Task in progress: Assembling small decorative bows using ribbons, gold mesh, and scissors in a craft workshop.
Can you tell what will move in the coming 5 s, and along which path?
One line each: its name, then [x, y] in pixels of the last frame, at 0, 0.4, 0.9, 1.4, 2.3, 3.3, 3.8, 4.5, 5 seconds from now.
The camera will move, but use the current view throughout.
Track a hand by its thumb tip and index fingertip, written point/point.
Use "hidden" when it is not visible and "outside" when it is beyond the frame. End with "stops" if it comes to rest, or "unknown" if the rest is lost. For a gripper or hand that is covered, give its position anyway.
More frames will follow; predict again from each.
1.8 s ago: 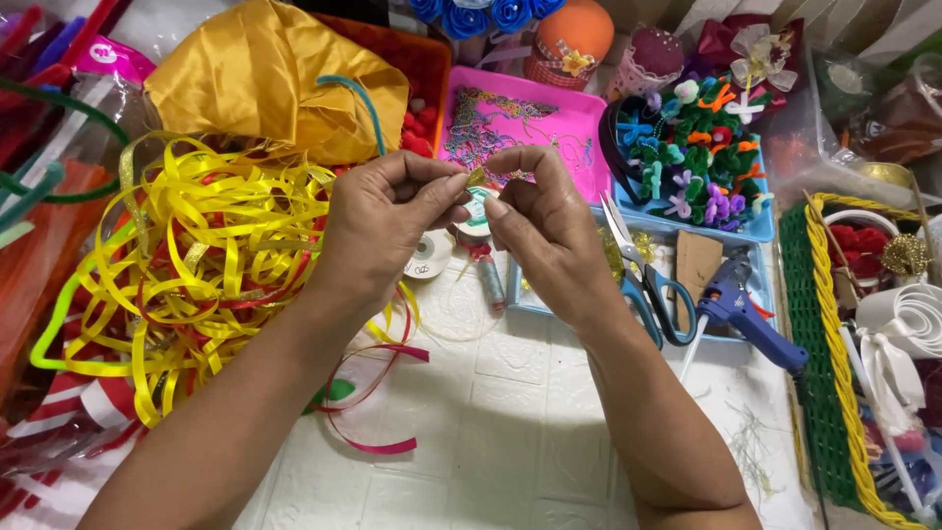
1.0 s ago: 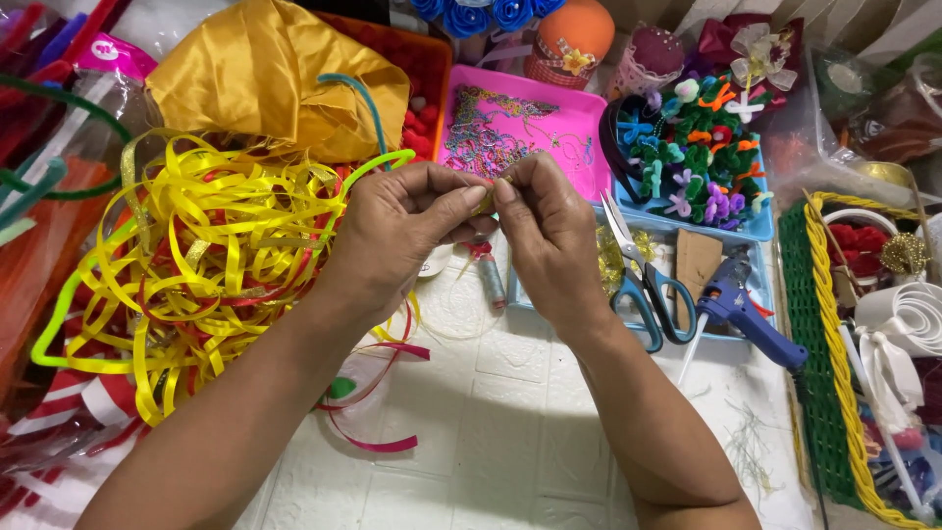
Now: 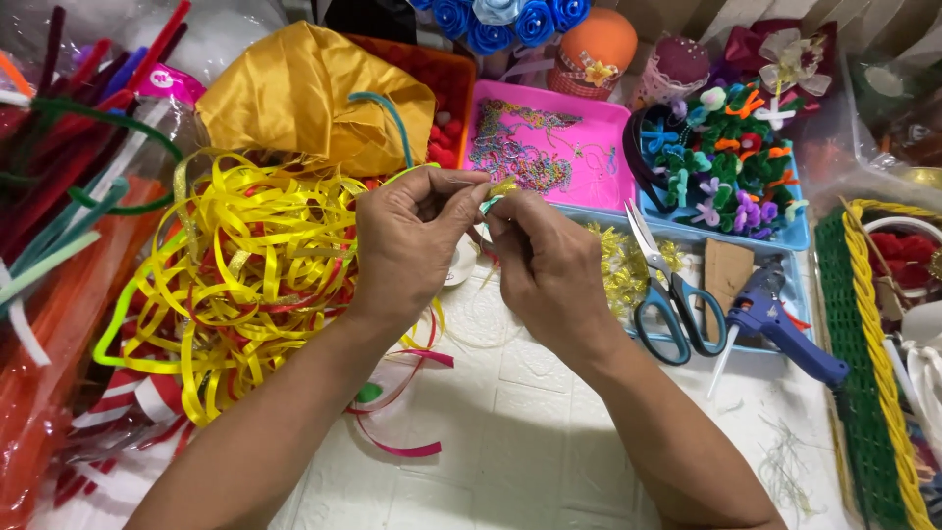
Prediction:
small gold mesh bow: [502, 188] [502, 181] [491, 166] [489, 160] [491, 162] [499, 174] [519, 195] [502, 175] [517, 193]
left hand: [486, 184]/[484, 177] [487, 187]/[484, 174] [478, 176]/[475, 161] [477, 177]/[472, 161] [477, 176]/[474, 161] [482, 181]/[478, 167] [503, 192]/[504, 187] [483, 183]/[479, 170] [502, 229]/[514, 224]
right hand: [496, 219]/[491, 227] [498, 218]/[498, 205] [501, 218]/[496, 181] [500, 217]/[490, 179] [499, 218]/[494, 173] [512, 206]/[512, 163] [517, 199]/[513, 197] [506, 206]/[499, 197] [535, 236]/[537, 245]

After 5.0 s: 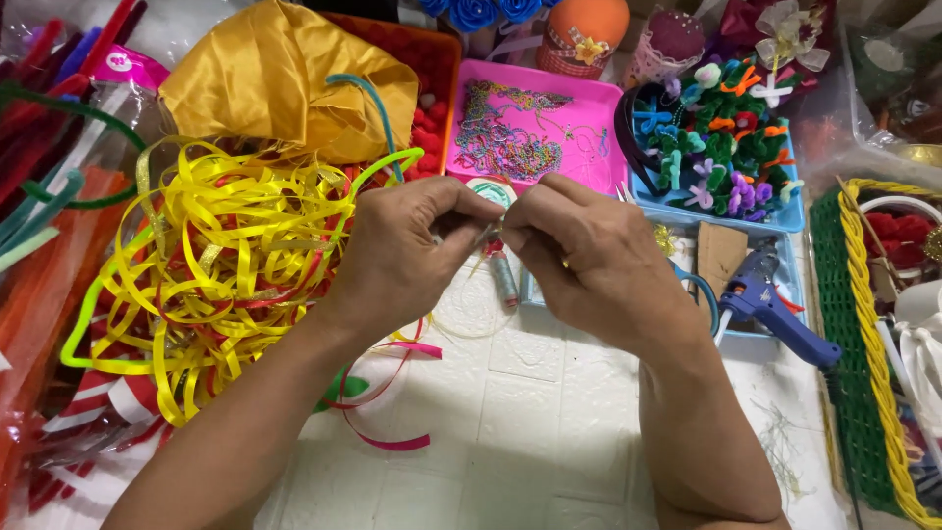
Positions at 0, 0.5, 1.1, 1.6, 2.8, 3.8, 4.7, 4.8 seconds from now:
small gold mesh bow: [500, 183] [516, 201] [484, 180] hidden hidden hidden [487, 234] [485, 236]
left hand: [486, 221]/[498, 215] [493, 206]/[488, 190] [466, 181]/[471, 177] [483, 206]/[483, 192] [500, 217]/[498, 206] [500, 216]/[496, 206] [495, 205]/[479, 189] [492, 207]/[489, 190]
right hand: [519, 229]/[521, 238] [496, 210]/[501, 210] [501, 199]/[495, 214] [506, 190]/[502, 201] [517, 181]/[508, 196] [524, 175]/[514, 190] [516, 183]/[506, 204] [514, 186]/[508, 205]

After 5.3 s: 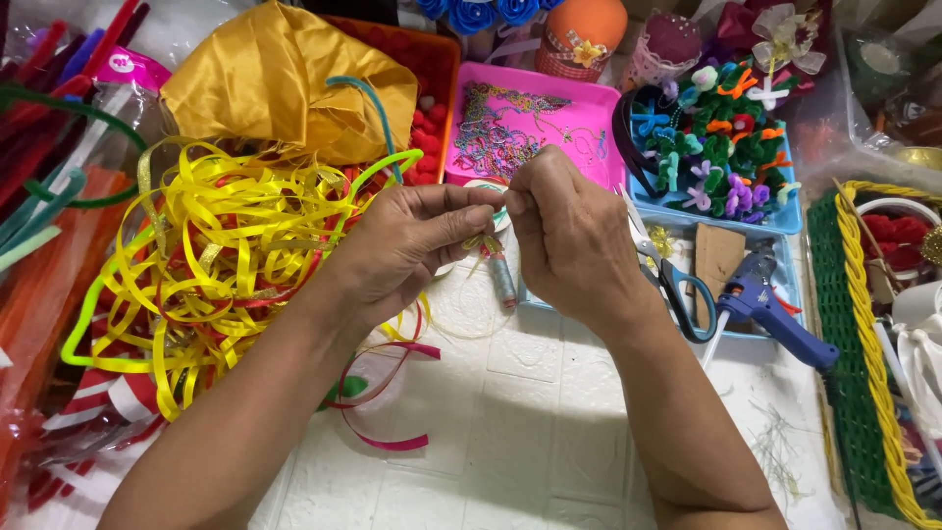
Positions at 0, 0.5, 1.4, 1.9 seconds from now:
small gold mesh bow: [477, 243] [470, 261] hidden hidden
left hand: [495, 214]/[502, 199] [488, 240]/[496, 229] [482, 207]/[479, 193] [476, 205]/[465, 198]
right hand: [514, 189]/[515, 199] [506, 192]/[498, 203] [500, 202]/[498, 207] [495, 206]/[497, 222]

